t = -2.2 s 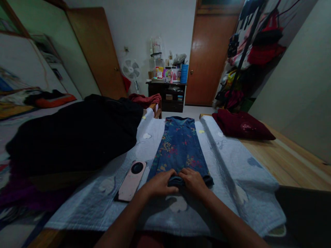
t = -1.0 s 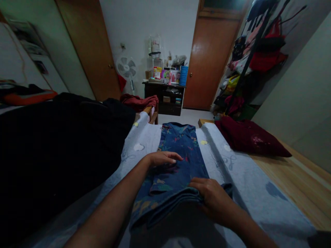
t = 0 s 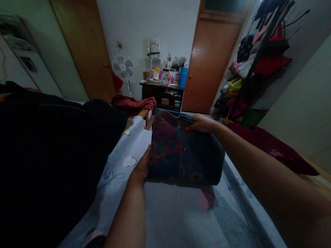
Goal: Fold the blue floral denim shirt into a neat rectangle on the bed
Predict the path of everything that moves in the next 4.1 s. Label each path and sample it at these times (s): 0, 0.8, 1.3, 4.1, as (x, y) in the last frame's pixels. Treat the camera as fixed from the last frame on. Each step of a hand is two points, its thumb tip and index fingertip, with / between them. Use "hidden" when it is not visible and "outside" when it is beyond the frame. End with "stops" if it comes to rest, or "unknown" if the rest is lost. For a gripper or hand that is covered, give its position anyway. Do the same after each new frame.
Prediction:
blue floral denim shirt: (185, 152) (177, 149) (179, 150) (188, 196)
right hand: (186, 130)/(181, 128) (179, 131)/(179, 128) (176, 137)/(179, 132) (220, 192)/(212, 168)

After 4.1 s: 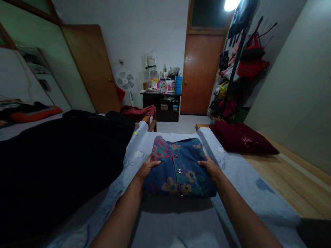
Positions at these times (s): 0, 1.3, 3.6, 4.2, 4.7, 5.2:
blue floral denim shirt: (178, 167) (180, 205) (176, 205) stops
right hand: (198, 163)/(196, 151) (210, 218)/(214, 192) (186, 161)/(190, 161) (187, 158)/(187, 155) (181, 171)/(182, 165) (181, 170)/(181, 167)

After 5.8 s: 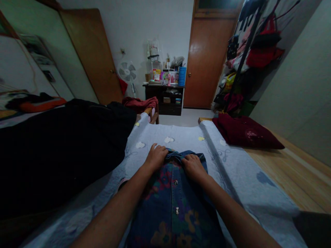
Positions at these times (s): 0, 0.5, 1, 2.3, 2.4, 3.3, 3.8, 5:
left hand: (165, 155)/(167, 156) (167, 170)/(168, 171) (172, 165)/(174, 156) (177, 162)/(178, 162) (177, 166)/(178, 166) (174, 153)/(177, 151) (177, 153)/(176, 152) (180, 154)/(176, 154)
right hand: (183, 164)/(182, 164) (190, 165)/(193, 159) (186, 163)/(183, 159) (192, 165)/(189, 164) (192, 167)/(189, 166) (197, 152)/(194, 151) (192, 147)/(193, 149) (197, 149)/(197, 150)

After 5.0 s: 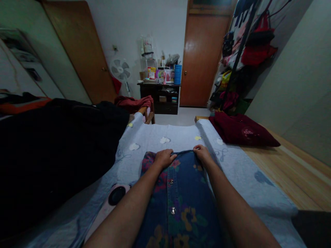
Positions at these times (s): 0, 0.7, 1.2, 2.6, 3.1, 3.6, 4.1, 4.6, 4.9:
left hand: (176, 156)/(173, 155) (173, 169)/(174, 162) (172, 170)/(173, 160) (166, 153)/(164, 154) (164, 160)/(165, 159) (168, 163)/(169, 158) (178, 168)/(178, 158) stops
right hand: (194, 150)/(193, 150) (176, 164)/(177, 157) (176, 166)/(177, 159) (165, 172)/(168, 159) (166, 172)/(168, 159) (172, 166)/(168, 158) (179, 166)/(178, 157) (181, 160)/(180, 153) (182, 156)/(183, 152)

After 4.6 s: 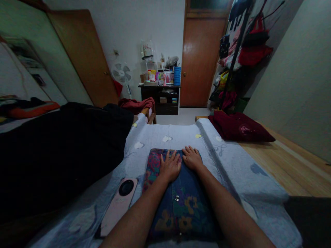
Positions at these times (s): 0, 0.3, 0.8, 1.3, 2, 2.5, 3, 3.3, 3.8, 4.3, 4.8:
right hand: (183, 156)/(182, 149) (183, 152)/(184, 149) (187, 155)/(188, 147) (183, 157)/(186, 149) (184, 173)/(186, 162) (188, 185)/(190, 169) (187, 190)/(186, 177) (179, 200)/(180, 183) (181, 202)/(180, 184) (188, 199)/(183, 184) (187, 190)/(192, 176)

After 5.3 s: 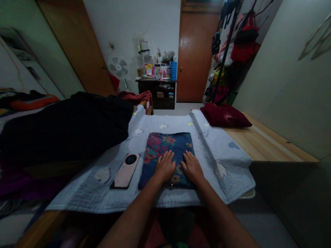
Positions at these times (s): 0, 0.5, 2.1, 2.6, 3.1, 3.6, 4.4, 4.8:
left hand: (174, 162)/(174, 153) (173, 162)/(173, 153) (147, 172)/(146, 161) (144, 172)/(145, 164) (148, 166)/(152, 159) (164, 170)/(165, 160) (161, 161)/(160, 152) (161, 148)/(161, 144)
right hand: (182, 162)/(183, 154) (186, 172)/(186, 163) (170, 165)/(170, 157) (169, 165)/(170, 157) (169, 165)/(169, 157) (171, 164)/(170, 157) (167, 159)/(165, 153) (167, 159)/(165, 153)

